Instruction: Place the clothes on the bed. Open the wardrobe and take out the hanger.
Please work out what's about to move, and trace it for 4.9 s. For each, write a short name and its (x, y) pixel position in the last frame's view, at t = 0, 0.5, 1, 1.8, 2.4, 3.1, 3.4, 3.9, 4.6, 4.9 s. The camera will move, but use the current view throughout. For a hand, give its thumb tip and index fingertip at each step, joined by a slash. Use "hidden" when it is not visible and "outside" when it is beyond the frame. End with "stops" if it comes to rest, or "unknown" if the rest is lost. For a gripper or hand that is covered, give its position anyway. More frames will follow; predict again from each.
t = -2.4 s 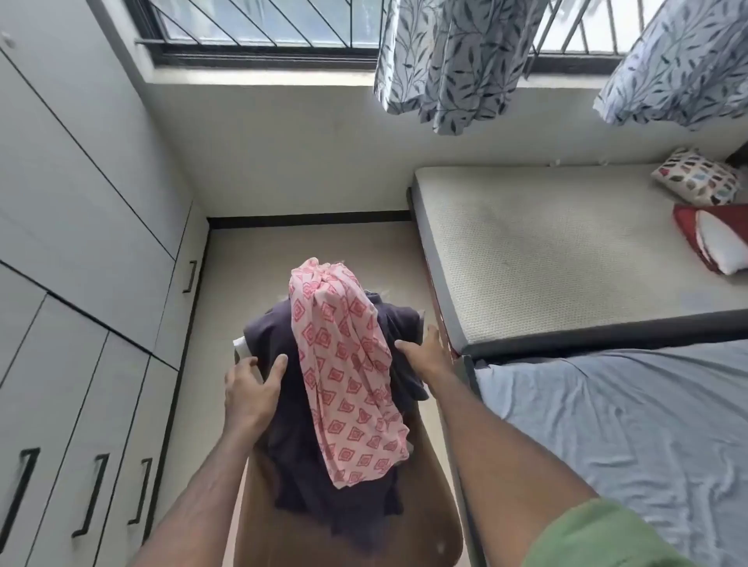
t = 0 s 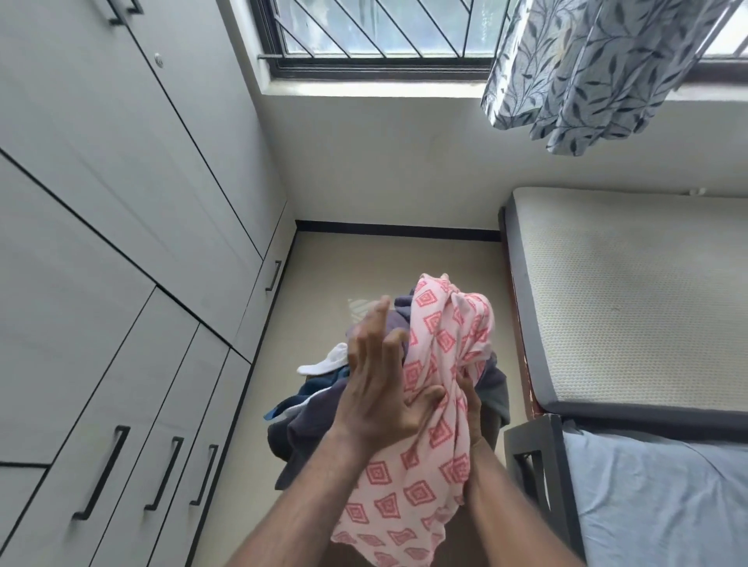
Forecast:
pile of dark clothes: (333, 403) (404, 359) outside hidden hidden outside outside outside stops
pink patterned pants: (427, 421) (517, 424) outside hidden hidden outside outside outside stops
left hand: (440, 387)/(409, 333) (563, 381)/(551, 313) unknown

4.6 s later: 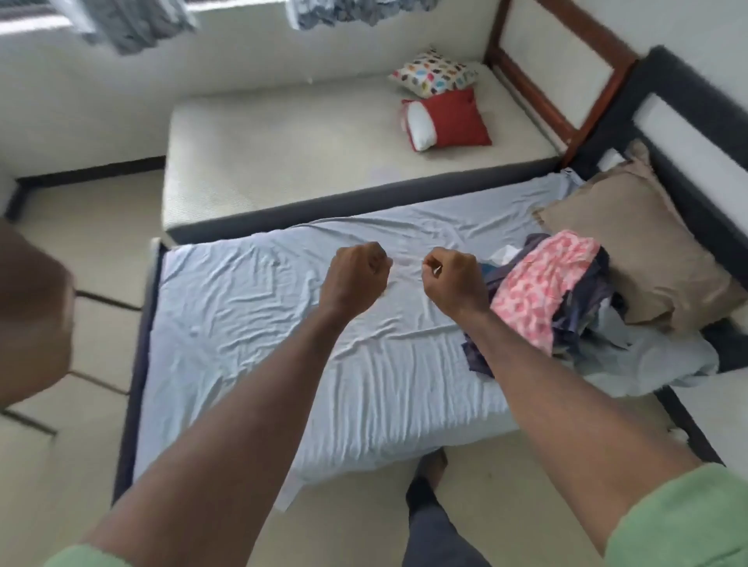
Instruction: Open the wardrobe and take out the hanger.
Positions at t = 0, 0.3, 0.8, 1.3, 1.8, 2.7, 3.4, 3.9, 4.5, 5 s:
left hand: (384, 260)/(380, 270) (55, 414)/(64, 425) unknown
right hand: (427, 269)/(426, 272) (147, 375)/(151, 377) outside unknown

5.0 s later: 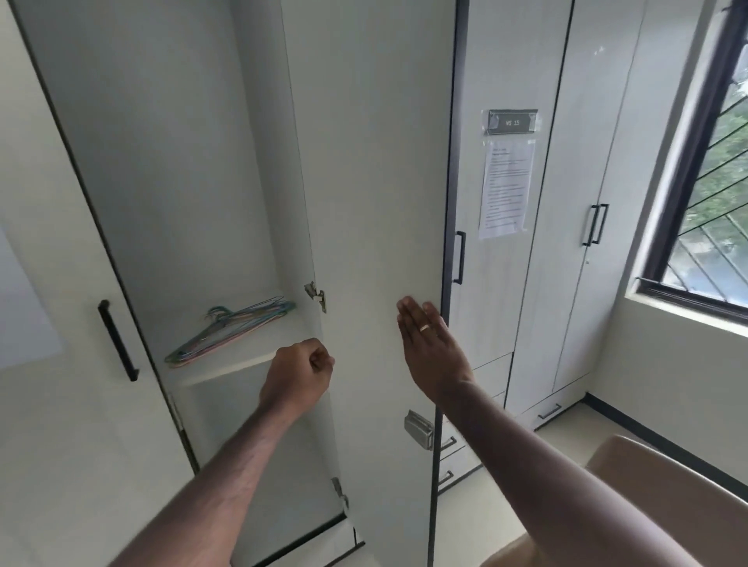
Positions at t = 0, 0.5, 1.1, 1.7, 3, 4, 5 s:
plain white wardrobe door with keyhole: (376, 269) (390, 266) (308, 237) stops
white wardrobe door with paper notice: (53, 333) (53, 333) (53, 333) outside outside outside hidden
left hand: (327, 361)/(325, 369) (295, 375)/(290, 378) (155, 358)/(157, 332) (123, 348)/(112, 344) outside outside (183, 310)/(177, 317)
right hand: (411, 340)/(406, 310) (395, 342)/(390, 321) (265, 352)/(259, 333) (233, 355)/(225, 337) outside outside (240, 307)/(240, 299)

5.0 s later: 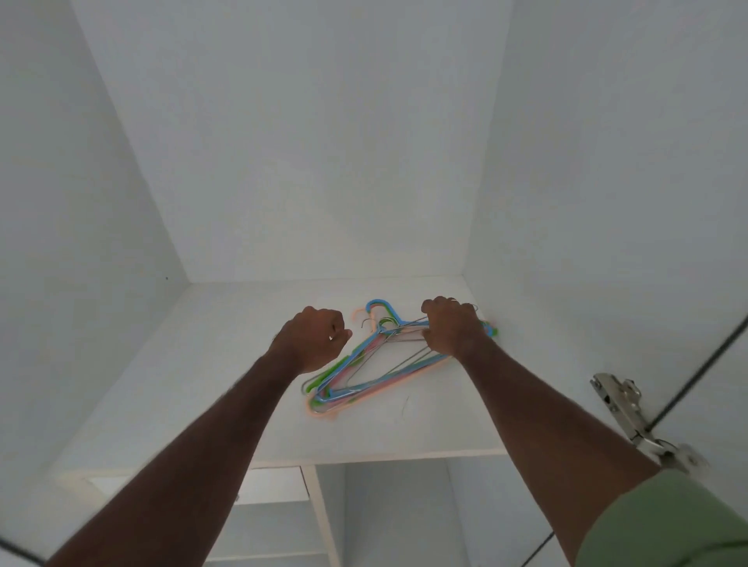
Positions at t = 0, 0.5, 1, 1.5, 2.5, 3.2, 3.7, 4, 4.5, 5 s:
bunch of colorful hangers: (392, 360) (387, 357) (381, 365) (381, 373) outside outside hidden hidden hidden hidden
left hand: (347, 328)/(337, 335) (346, 321)/(338, 329) (334, 332)/(327, 339) (322, 333)/(317, 337) (378, 471)/(379, 470) outside unknown
right hand: (426, 329)/(427, 311) (409, 336)/(417, 323) (407, 337)/(409, 334) (399, 343)/(408, 336) (484, 565)/(501, 555) unknown

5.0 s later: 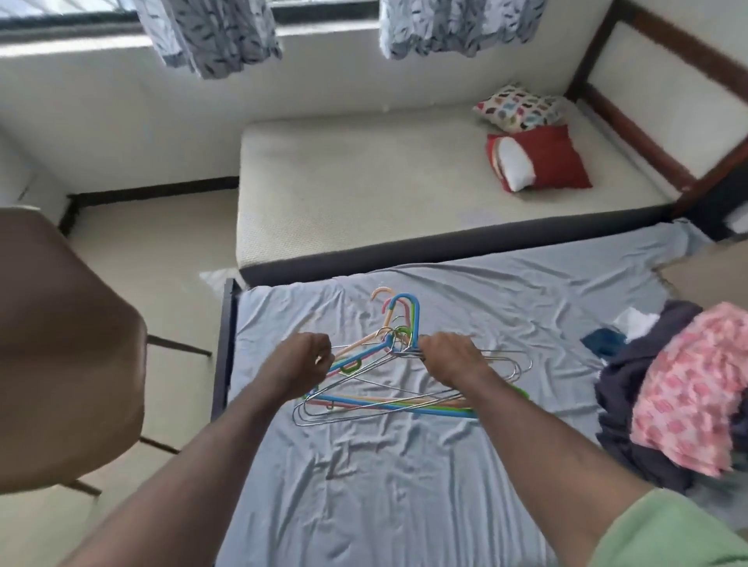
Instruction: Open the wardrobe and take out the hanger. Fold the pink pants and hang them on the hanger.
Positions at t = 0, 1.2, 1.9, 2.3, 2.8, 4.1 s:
pink patterned pants: (695, 392) (695, 392) (695, 392) (695, 392) (695, 392) (729, 365)
bunch of colorful hangers: (400, 376) (349, 340) (344, 336) stops
left hand: (328, 356)/(324, 362) (366, 334)/(362, 339) (459, 337)/(459, 343) (548, 375)/(544, 381) (710, 408)/(697, 411) (741, 375)/(721, 388)
right hand: (432, 346)/(424, 346) (393, 317)/(390, 320) (485, 338)/(483, 342) (575, 386)/(577, 396) (745, 429)/(736, 437) (736, 366)/(732, 363)

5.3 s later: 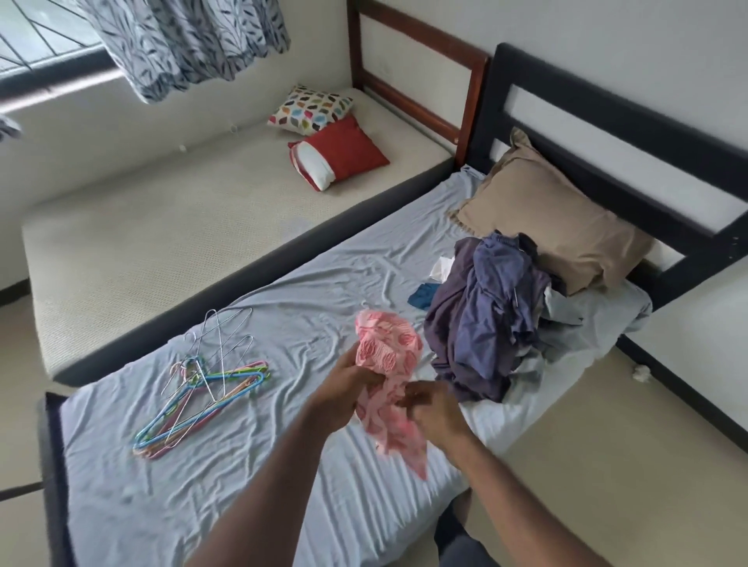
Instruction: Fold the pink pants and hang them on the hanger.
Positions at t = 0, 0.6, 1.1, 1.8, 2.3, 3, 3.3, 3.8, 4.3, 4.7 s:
pink patterned pants: (388, 380) (349, 419) (362, 380) (432, 325) (559, 185) (375, 369) (300, 437) (262, 491) (267, 489) (274, 484)
left hand: (381, 386)/(395, 355) (324, 344)/(351, 347) (314, 350)/(308, 336) (359, 234)/(365, 247) (481, 82)/(486, 85) (243, 372)/(257, 363) (213, 456)/(204, 443) (139, 555)/(139, 530) (201, 545)/(197, 530) (310, 475)/(307, 461)
right hand: (408, 410)/(393, 408) (377, 344)/(375, 336) (439, 300)/(426, 321) (527, 260)/(519, 274) (694, 100)/(664, 119) (341, 418)/(339, 417) (253, 536)/(249, 532) outside (278, 513)/(271, 505) (407, 447)/(404, 444)

